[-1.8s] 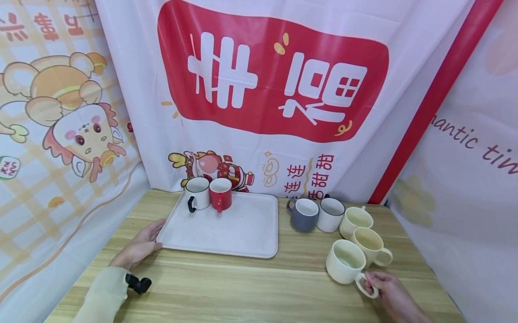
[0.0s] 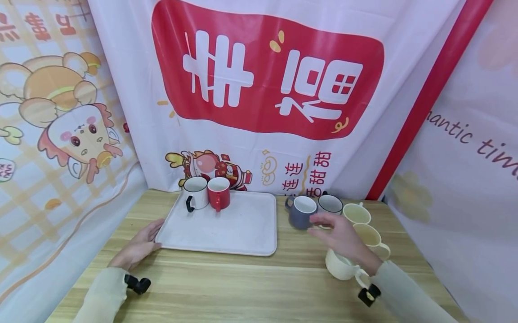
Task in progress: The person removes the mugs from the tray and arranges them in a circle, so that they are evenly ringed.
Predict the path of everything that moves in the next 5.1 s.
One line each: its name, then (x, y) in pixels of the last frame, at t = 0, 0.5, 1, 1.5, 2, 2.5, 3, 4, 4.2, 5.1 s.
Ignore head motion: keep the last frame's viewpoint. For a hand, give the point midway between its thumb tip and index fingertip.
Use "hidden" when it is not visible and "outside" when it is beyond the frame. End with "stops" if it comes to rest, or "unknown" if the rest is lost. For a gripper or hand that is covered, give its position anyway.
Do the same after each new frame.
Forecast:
red mug: (219, 193) (219, 193) (219, 193) (219, 192) (219, 198) (216, 215) (226, 222) (286, 234) (291, 234) (295, 232)
right hand: (304, 225) (251, 214) (220, 206) (214, 203) (211, 209) (209, 219) (221, 225) (282, 241) (285, 242) (280, 239)

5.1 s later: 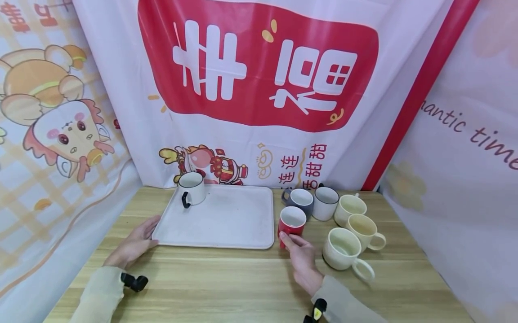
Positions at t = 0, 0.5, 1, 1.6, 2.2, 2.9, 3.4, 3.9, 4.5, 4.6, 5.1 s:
white mug with black rim and handle: (193, 188) (193, 188) (193, 188) (193, 188) (193, 188) (193, 188) (193, 188) (193, 187) (188, 210) (189, 213) (204, 215)
right hand: (277, 233) (275, 228) (276, 230) (260, 222) (214, 205) (188, 203) (180, 204) (179, 204) (185, 218) (187, 220) (206, 224)

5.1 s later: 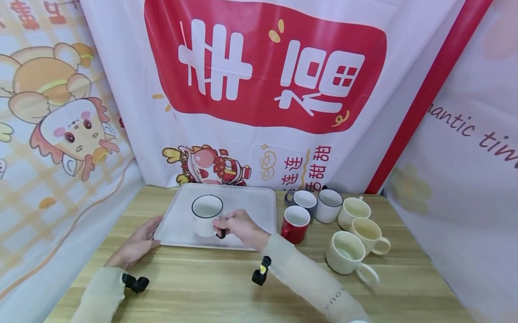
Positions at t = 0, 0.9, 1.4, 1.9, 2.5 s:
white mug with black rim and handle: (207, 215) (273, 240) (303, 249) (314, 249) hidden
right hand: (209, 225) (278, 255) (305, 263) (312, 262) unknown

